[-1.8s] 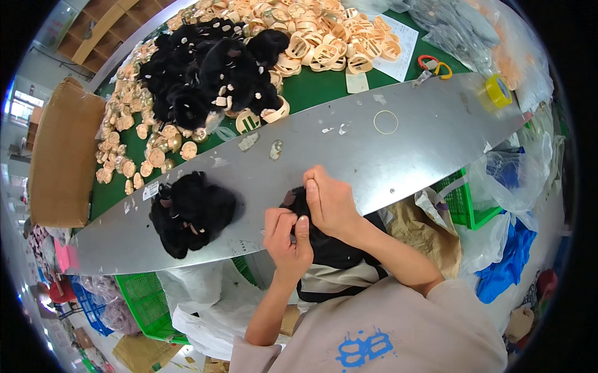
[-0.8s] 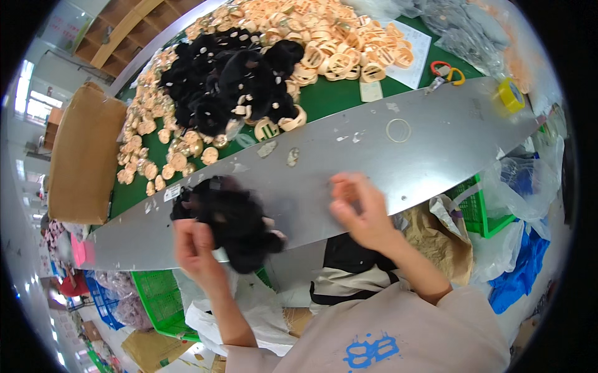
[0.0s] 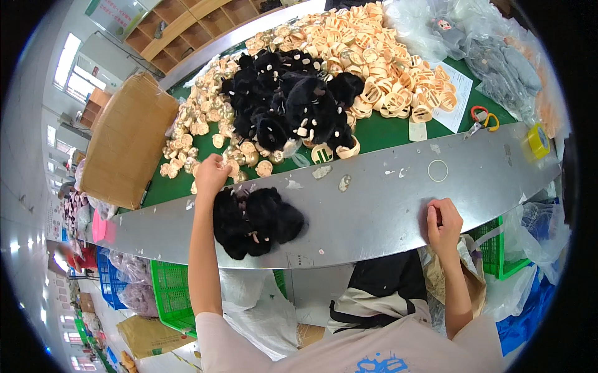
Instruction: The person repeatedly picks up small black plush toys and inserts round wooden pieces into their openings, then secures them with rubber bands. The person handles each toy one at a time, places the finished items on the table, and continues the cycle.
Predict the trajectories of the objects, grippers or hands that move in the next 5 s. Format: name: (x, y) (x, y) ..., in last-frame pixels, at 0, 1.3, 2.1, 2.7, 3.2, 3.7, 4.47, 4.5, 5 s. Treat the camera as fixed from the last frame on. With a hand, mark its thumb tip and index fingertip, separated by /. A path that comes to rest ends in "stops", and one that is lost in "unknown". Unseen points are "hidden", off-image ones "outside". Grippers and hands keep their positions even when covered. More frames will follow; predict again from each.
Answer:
black plush toy with brown horns: (306, 99) (306, 99) (312, 97) (347, 154) (402, 234) (398, 250) (391, 269) (392, 269) (390, 258)
round beige piece with gold dome: hidden (366, 203) (451, 212) (441, 238) (428, 255) (412, 275) (411, 267) (411, 266) (411, 262)
left hand: (229, 168)/(219, 162) (357, 200)/(352, 202) (330, 123)/(313, 108) (334, 175)/(326, 170) (359, 259)/(358, 252) (380, 255)/(374, 237) (371, 270)/(363, 244) (369, 268)/(360, 241) (393, 273)/(379, 244)
right hand: (433, 208)/(432, 206) (412, 197)/(407, 192) (453, 210)/(452, 206) (444, 236)/(441, 232) (405, 234)/(403, 220) (398, 276)/(396, 250) (408, 258)/(409, 262) (411, 258)/(411, 262) (401, 258)/(405, 261)

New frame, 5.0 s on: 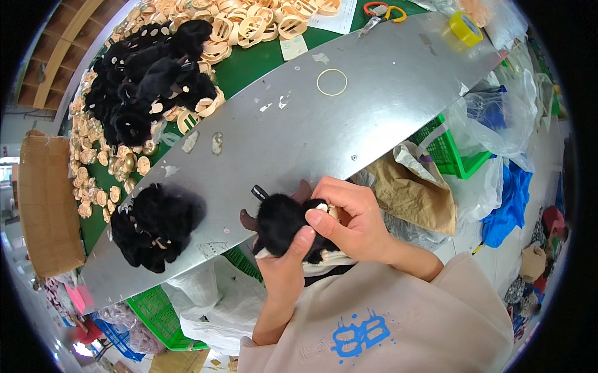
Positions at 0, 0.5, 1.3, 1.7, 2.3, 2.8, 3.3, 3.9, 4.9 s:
round beige piece with gold dome: (328, 214) (334, 213) (346, 212) (332, 221) (335, 219) (328, 223) (323, 207) (318, 228) (325, 227)
left hand: (314, 232)/(286, 199) (287, 242)/(258, 208) (282, 227)/(257, 201) (287, 238)/(275, 213) (295, 244)/(276, 212) (295, 233)/(291, 227) (302, 227)/(294, 222) (297, 237)/(291, 230) (304, 240)/(298, 214)
right hand: (310, 215)/(320, 214) (314, 213)/(324, 209) (341, 217)/(339, 188) (317, 224)/(317, 202) (315, 225)/(314, 206) (309, 226)/(314, 203) (305, 203)/(317, 182) (301, 245)/(296, 210) (316, 238)/(313, 210)

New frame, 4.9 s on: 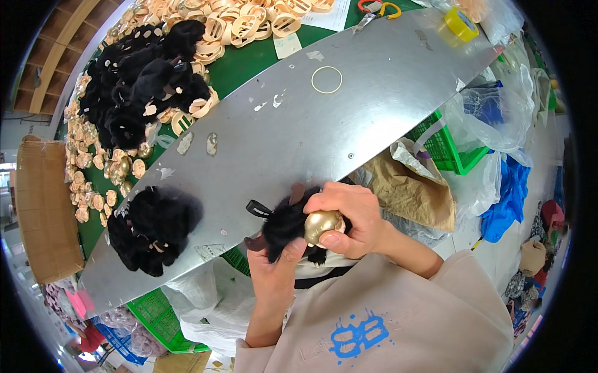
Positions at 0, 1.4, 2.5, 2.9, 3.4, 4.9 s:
black plush toy with brown horns: (290, 228) (301, 231) (293, 241) (295, 254) (305, 291) (348, 281)
round beige piece with gold dome: (323, 227) (331, 237) (312, 257) (313, 275) hidden hidden
left hand: (302, 240)/(295, 213) (314, 249)/(302, 216) (288, 259)/(273, 219) (294, 274)/(287, 236) (294, 301)/(294, 277) (355, 286)/(326, 266)
right hand: (315, 238)/(311, 209) (351, 249)/(298, 200) (328, 274)/(294, 230) (329, 288)/(312, 256) (315, 303)/(323, 278) (361, 292)/(360, 273)

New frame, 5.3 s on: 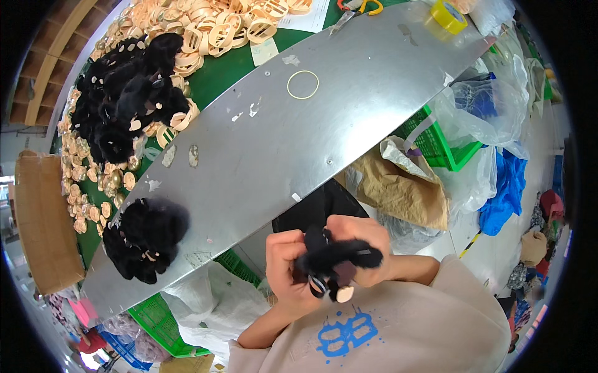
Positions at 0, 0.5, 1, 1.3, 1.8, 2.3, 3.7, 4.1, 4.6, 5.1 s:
black plush toy with brown horns: (332, 260) (328, 265) (320, 279) (306, 273) (290, 267) (298, 274) (275, 264) (286, 254) (263, 243) (233, 227)
left hand: (343, 265)/(307, 252) (325, 274)/(295, 266) (327, 287)/(287, 281) (309, 281)/(266, 258) (300, 263)/(263, 251) (306, 275)/(279, 274) (281, 264)/(256, 235) (293, 267)/(261, 230) (267, 249)/(244, 223) (232, 241)/(215, 223)
right hand: (330, 270)/(338, 253) (334, 275)/(333, 257) (324, 282)/(324, 267) (306, 274)/(310, 259) (313, 273)/(306, 255) (314, 271)/(313, 277) (283, 259)/(271, 243) (290, 260)/(269, 227) (287, 246)/(249, 207) (277, 32)/(280, 24)

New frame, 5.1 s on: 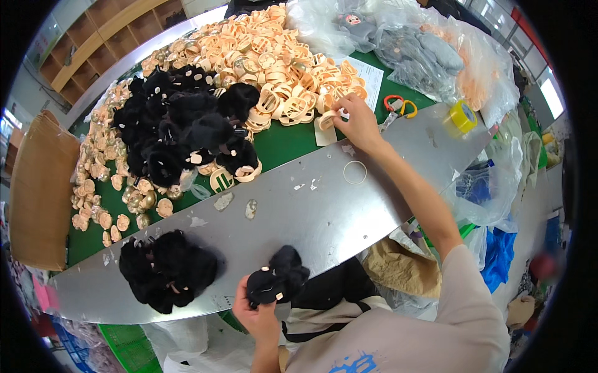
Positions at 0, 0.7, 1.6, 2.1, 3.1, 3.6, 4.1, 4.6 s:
black plush toy with brown horns: (278, 278) (290, 271) (298, 275) (311, 298) (308, 287) (319, 287) (307, 268) (320, 277)
round beige piece with gold dome: hidden (322, 181) (309, 177) stops
beige slotted ring: (329, 119) (320, 158) (327, 262) (333, 293) (331, 292) (333, 285) (321, 259) (320, 270)
left hand: (275, 290)/(259, 272) (291, 280)/(280, 270) (306, 284)/(288, 275) (323, 297)/(311, 284) (319, 281)/(300, 275) (299, 291)/(303, 277) (297, 274)/(288, 277) (304, 265)/(299, 271)
right hand: (335, 118)/(339, 111) (320, 159)/(315, 143) (335, 263)/(318, 242) (317, 271)/(328, 270) (310, 270)/(322, 276) (323, 296)/(342, 282) (313, 266)/(329, 256) (320, 257)/(321, 252)

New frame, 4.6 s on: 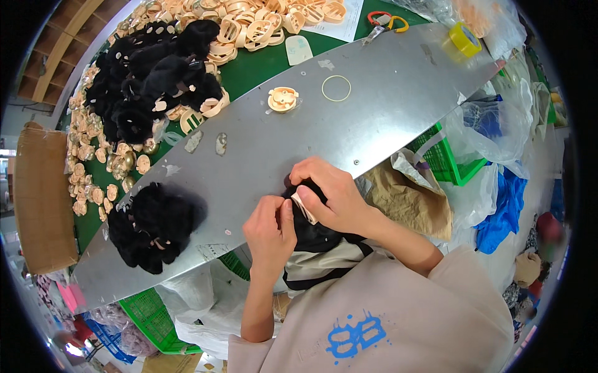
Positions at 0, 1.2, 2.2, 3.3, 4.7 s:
black plush toy with brown horns: (306, 214) (319, 223) (318, 209) (315, 211) (313, 206)
beige slotted ring: (305, 206) hidden (317, 192) (324, 215) (317, 195)
left hand: (288, 201)/(284, 209) (307, 206)/(305, 214) (300, 192)/(294, 196) (296, 205)/(294, 203) (305, 187)/(298, 193)
right hand: (303, 190)/(304, 184) (297, 178)/(299, 188) (317, 187)/(324, 173) (327, 215)/(325, 195) (307, 171)/(294, 174)

